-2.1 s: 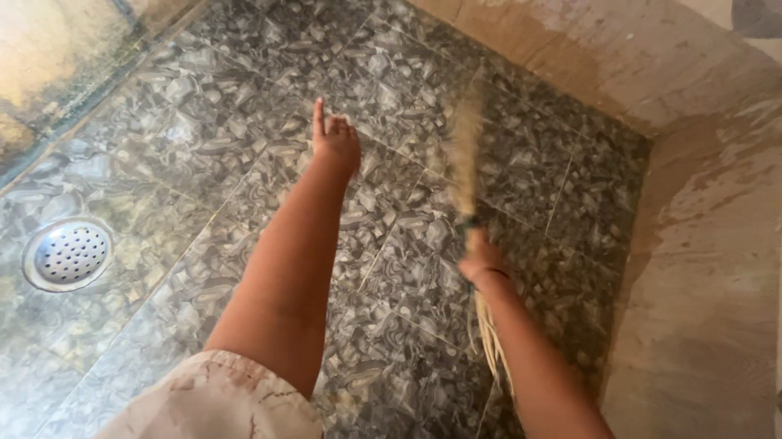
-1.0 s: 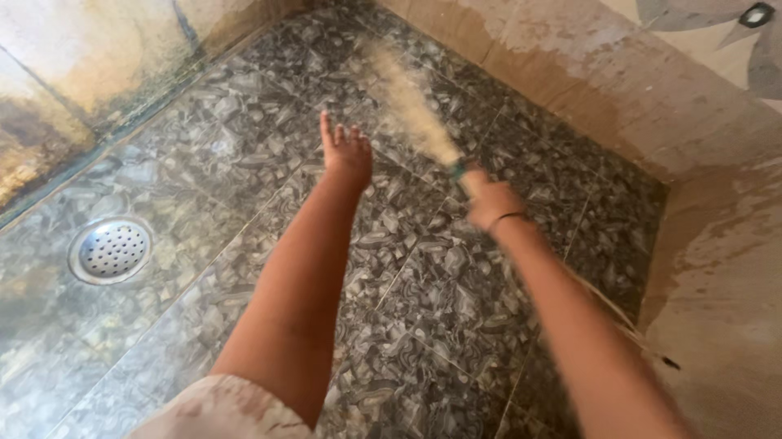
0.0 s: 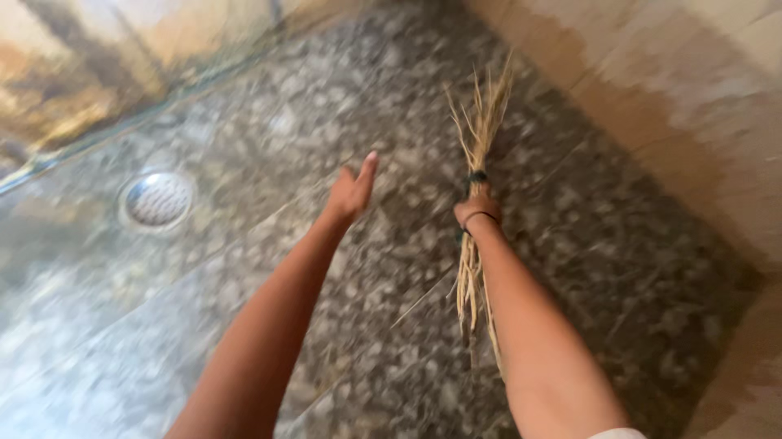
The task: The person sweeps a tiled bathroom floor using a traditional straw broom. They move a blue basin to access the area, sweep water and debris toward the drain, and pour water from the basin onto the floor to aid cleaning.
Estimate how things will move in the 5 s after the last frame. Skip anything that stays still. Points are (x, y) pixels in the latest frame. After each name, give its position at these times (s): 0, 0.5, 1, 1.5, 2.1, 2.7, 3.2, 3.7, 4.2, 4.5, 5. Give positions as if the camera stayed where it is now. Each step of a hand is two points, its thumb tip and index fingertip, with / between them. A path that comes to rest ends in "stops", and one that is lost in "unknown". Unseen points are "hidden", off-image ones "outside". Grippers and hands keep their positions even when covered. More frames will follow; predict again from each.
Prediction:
straw broom: (478, 178) (424, 181) (371, 184) (431, 200) (421, 226) (395, 247) (339, 195) (269, 208) (390, 210) (246, 194) (358, 207)
left hand: (373, 161)/(344, 170) (356, 185)/(354, 193) (388, 232)/(419, 234) (392, 215)/(395, 231) (381, 252)/(372, 239) (357, 269)/(352, 249) (319, 224)/(310, 218) (268, 242)/(245, 216) (368, 251)/(380, 210) (259, 231)/(249, 209) (343, 248)/(347, 204)
right hand: (453, 212)/(472, 183) (416, 217)/(432, 183) (372, 213)/(376, 187) (412, 211)/(410, 218) (542, 138)/(506, 173) (527, 178)/(531, 177) (517, 208)/(533, 176) (501, 196)/(523, 167) (485, 202)/(513, 163) (494, 210)/(518, 172) (482, 204)/(499, 166)

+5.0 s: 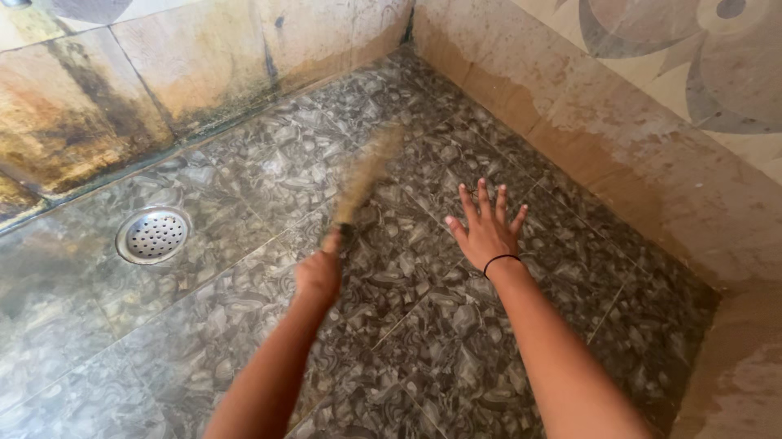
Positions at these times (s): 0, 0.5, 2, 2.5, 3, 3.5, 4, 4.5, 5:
straw broom: (342, 229) (397, 165) (458, 163) (400, 202) (427, 242) (480, 250) (509, 248) (550, 271) (646, 392)
left hand: (328, 267)/(332, 227) (363, 173)/(401, 194) (275, 188)/(261, 202) (283, 198)/(263, 200) (332, 209)/(312, 195) (341, 222)/(325, 200) (324, 229)/(318, 206) (358, 231)/(356, 210) (437, 254)/(440, 236)
right hand: (451, 219)/(464, 187) (389, 197)/(398, 188) (471, 198)/(477, 163) (431, 232)/(429, 193) (453, 286)/(448, 244) (470, 290)/(487, 257) (498, 274)/(510, 239) (534, 304)/(543, 294) (589, 393)/(599, 395)

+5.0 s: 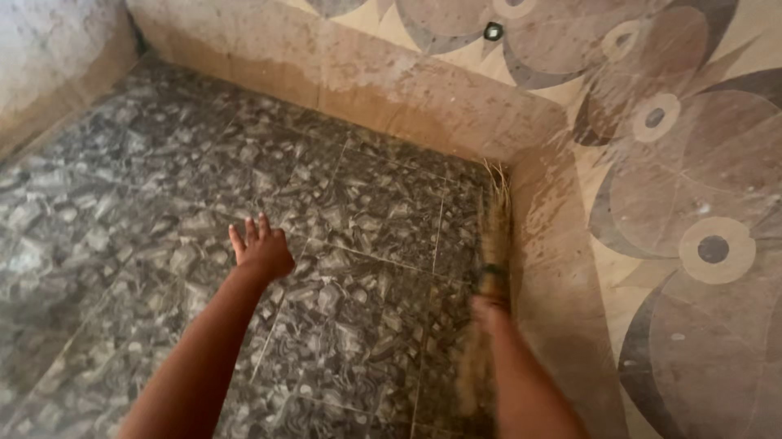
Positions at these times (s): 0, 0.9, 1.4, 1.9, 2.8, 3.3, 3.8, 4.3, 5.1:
straw broom: (492, 272) (487, 243) (459, 268) (312, 239) (356, 237) (260, 300) (358, 233) (379, 232) (459, 258)
left hand: (276, 254)/(274, 234) (299, 250)/(298, 227) (284, 243)/(284, 218) (256, 253)/(254, 225) (218, 262)/(205, 222) (196, 273)/(184, 233) (195, 270)/(176, 233) (192, 277)/(180, 239) (215, 275)/(203, 237)
right hand: (459, 296)/(467, 292) (461, 280)/(472, 283) (464, 302)/(473, 272) (343, 270)/(326, 243) (387, 271)/(374, 235) (298, 326)/(283, 292) (365, 263)/(377, 256) (390, 258)/(401, 259) (426, 280)/(429, 278)

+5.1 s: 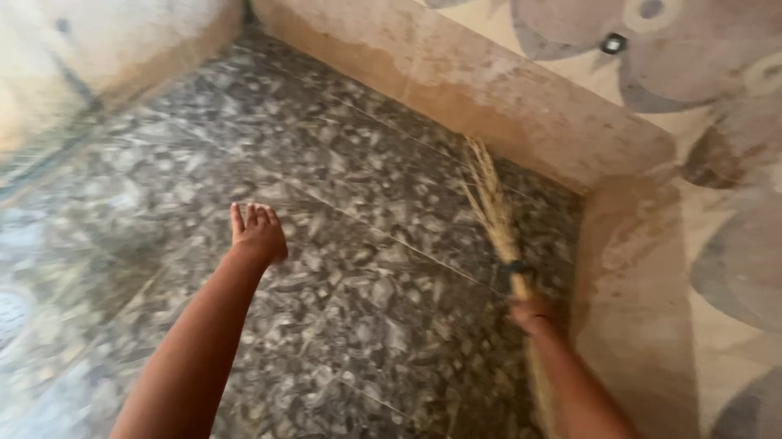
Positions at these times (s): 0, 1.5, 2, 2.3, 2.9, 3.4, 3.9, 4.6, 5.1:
straw broom: (512, 268) (305, 286) (392, 241) (356, 221) (244, 286) (304, 219) (362, 198) (316, 216) (226, 296)
left hand: (273, 243)/(267, 205) (280, 232)/(276, 200) (226, 238)/(218, 204) (222, 243)/(222, 211) (154, 228)/(155, 191) (114, 220)/(95, 187) (178, 202)/(128, 164) (157, 210)/(103, 163) (170, 218)/(125, 165)
right hand: (473, 285)/(475, 283) (342, 306)/(346, 295) (405, 273)/(404, 254) (379, 247)/(386, 237) (288, 301)/(285, 274) (320, 253)/(329, 244) (365, 228)/(378, 219) (325, 246)/(336, 235) (264, 312)/(266, 295)

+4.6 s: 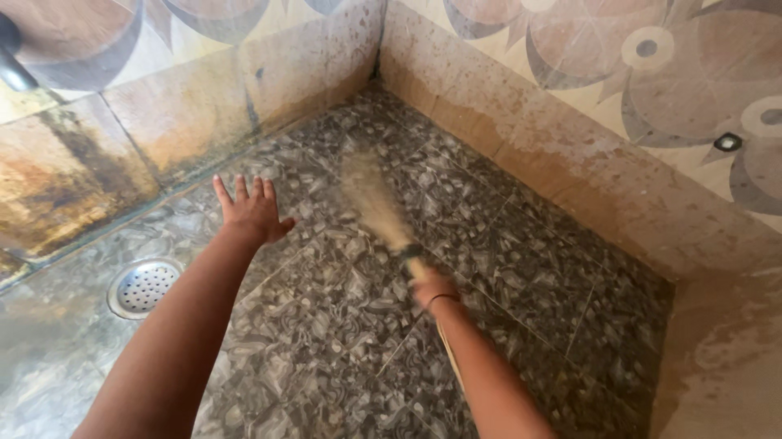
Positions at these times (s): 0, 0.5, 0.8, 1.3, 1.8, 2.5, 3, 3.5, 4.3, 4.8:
straw broom: (411, 252) (326, 308) (441, 258) (353, 263) (342, 271) (397, 276) (400, 254) (362, 260) (365, 268) (586, 346)
left hand: (294, 222)/(265, 177) (300, 230)/(278, 182) (289, 235)/(267, 186) (297, 232)/(280, 182) (275, 224)/(256, 199) (292, 217)/(276, 204) (298, 218)/(278, 202) (305, 221)/(279, 207) (312, 225)/(289, 207) (339, 255)/(323, 231)
right hand: (414, 282)/(424, 274) (356, 331)/(357, 316) (432, 286)/(437, 283) (369, 293)/(378, 282) (369, 300)/(372, 289) (404, 303)/(413, 297) (399, 279)/(415, 276) (382, 286)/(390, 276) (383, 295)/(389, 282) (570, 362)/(573, 390)

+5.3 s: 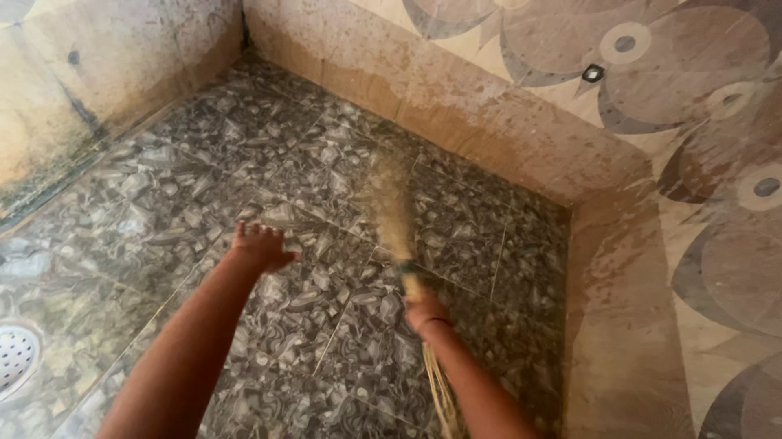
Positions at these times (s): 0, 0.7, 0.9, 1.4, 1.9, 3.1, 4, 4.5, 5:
straw broom: (407, 267) (356, 255) (332, 220) (244, 281) (143, 262) stops
blue plastic basin: hidden hidden hidden hidden hidden hidden outside outside (181, 220)
left hand: (299, 255)/(284, 232) (229, 254)/(204, 235) (206, 262)/(182, 243) (135, 258)/(109, 238) outside unknown
right hand: (403, 299)/(411, 292) (359, 278)/(367, 270) (349, 253)/(354, 246) (270, 306)/(277, 283) (105, 288)/(119, 227) outside outside (25, 372)/(57, 330) (308, 163)/(332, 143)

